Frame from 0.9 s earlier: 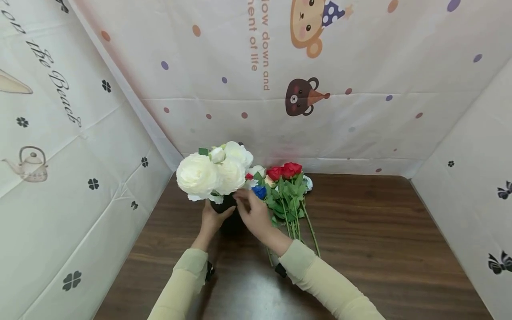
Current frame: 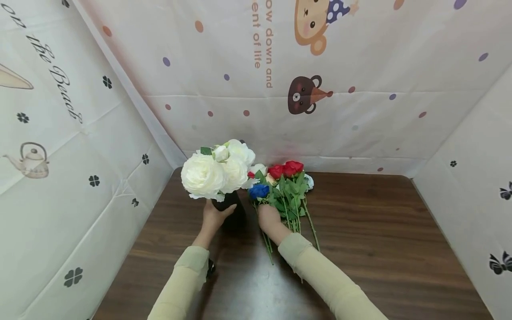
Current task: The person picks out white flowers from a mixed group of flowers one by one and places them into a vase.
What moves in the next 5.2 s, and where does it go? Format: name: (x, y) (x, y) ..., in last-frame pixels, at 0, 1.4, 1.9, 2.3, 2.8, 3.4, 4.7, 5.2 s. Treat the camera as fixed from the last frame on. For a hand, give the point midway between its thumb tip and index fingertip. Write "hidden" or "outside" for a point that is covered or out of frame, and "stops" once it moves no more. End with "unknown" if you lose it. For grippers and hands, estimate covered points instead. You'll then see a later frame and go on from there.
cream-white rose: (258, 173) (258, 173) (261, 169) (273, 147) (289, 129) (321, 116) (293, 154) (272, 157)
right hand: (264, 216) (271, 208) (277, 203) (276, 193) (278, 182) (272, 175) (245, 179) (241, 183)

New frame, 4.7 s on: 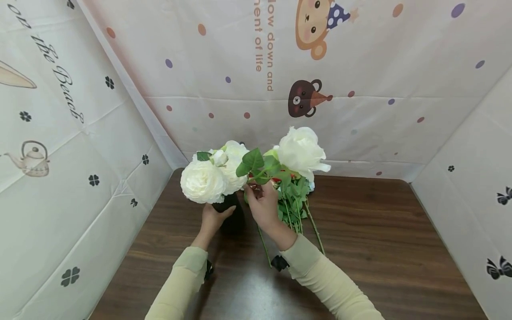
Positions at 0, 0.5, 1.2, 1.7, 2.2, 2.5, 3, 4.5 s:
cream-white rose: (293, 156) (272, 159) (250, 166) (248, 162) (245, 169) stops
red rose: (295, 173) (295, 173) (295, 173) (295, 173) (295, 173) (295, 173) (295, 174) (335, 189)
right hand: (245, 180) (241, 184) (228, 187) (234, 193) (242, 199) (273, 198) (301, 211) (311, 197)

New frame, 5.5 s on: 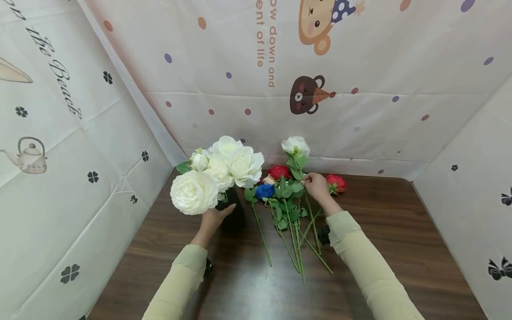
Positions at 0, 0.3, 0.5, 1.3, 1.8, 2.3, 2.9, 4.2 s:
large white rose: (296, 155) (295, 146) (294, 140) (326, 141) (344, 185) (340, 183) (331, 175) (246, 174)
right hand: (305, 181) (301, 174) (299, 170) (306, 177) (284, 190) (270, 192) (269, 190) (238, 189)

